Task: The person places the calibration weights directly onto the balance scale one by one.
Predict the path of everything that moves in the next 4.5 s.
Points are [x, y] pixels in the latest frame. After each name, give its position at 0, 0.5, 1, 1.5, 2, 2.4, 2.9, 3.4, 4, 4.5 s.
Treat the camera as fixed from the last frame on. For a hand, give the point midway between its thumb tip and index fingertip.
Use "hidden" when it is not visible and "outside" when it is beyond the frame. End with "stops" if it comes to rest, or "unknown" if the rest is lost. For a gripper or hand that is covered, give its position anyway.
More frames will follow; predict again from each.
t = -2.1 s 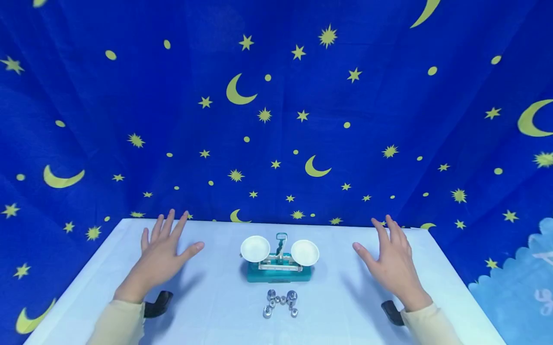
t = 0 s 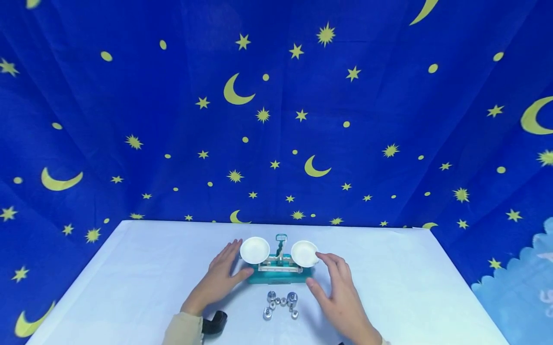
left hand: [244, 254] [249, 258] [251, 260] [252, 263] unknown
right hand: [310, 265] [293, 283] [285, 294] [287, 297] [288, 297] [288, 297] [289, 297] [289, 294] [290, 293] [292, 291]

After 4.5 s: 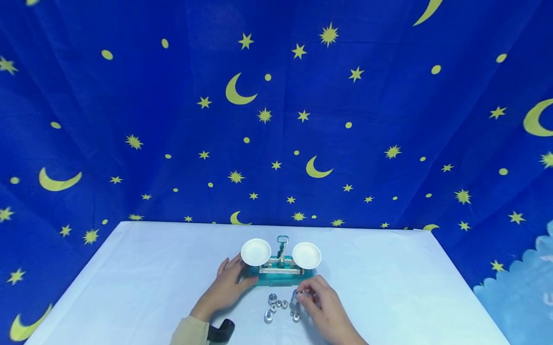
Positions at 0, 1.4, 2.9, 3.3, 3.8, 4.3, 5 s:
large silver calibration weight: [296, 296] [302, 282] [307, 262] [306, 257] [306, 254] stops
right hand: [294, 293] [301, 280] [307, 257] [307, 253] [307, 250] stops

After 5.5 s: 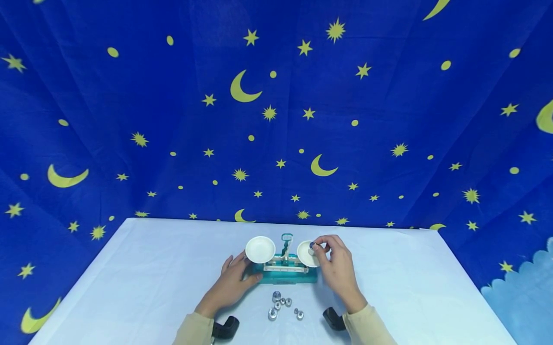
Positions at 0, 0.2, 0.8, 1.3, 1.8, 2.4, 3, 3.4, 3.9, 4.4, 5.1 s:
right hand: [313, 245] [313, 244] [312, 244] [312, 243] [308, 248] [306, 260] [304, 275] [302, 284] [299, 290] [296, 296] [295, 308]

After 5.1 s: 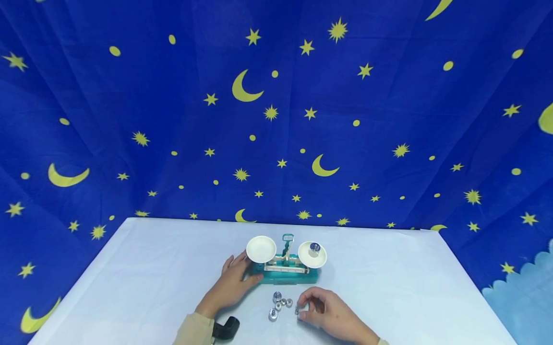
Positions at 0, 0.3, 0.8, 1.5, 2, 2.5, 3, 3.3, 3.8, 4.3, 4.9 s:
small silver calibration weight: [301, 315] [301, 315] [301, 315] [301, 316] [301, 316] [301, 316] [301, 315] [301, 315] [301, 313] [304, 309] [307, 301]
right hand: [295, 309] [296, 314] [296, 315] [296, 316] [298, 315] [298, 314] [299, 313] [299, 312] [300, 310] [301, 305] [304, 301]

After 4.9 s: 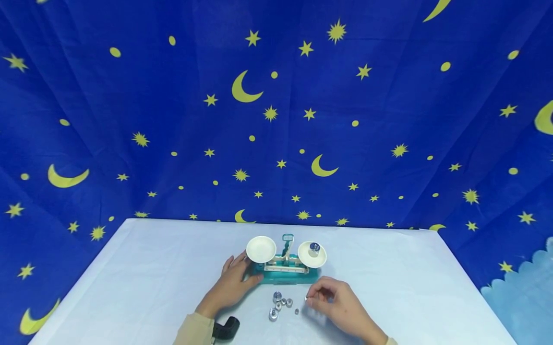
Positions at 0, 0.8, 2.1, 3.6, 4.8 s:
small silver calibration weight: [307, 301] [311, 294] [317, 279] [318, 264] [319, 258]
right hand: [304, 300] [308, 294] [315, 278] [317, 263] [318, 258]

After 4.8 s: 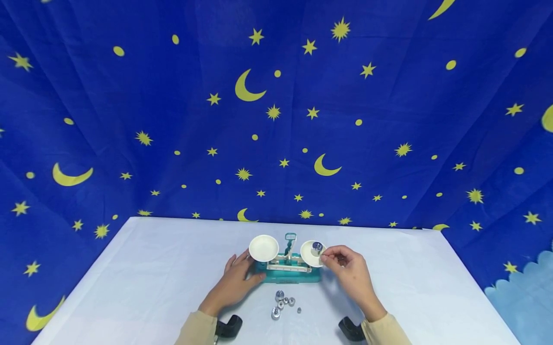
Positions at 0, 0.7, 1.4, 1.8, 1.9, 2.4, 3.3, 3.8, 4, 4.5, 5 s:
right hand: [321, 257] [321, 255] [320, 256] [320, 255] [321, 255] [319, 258] [307, 271] [300, 279] [300, 281] [296, 288] [295, 297]

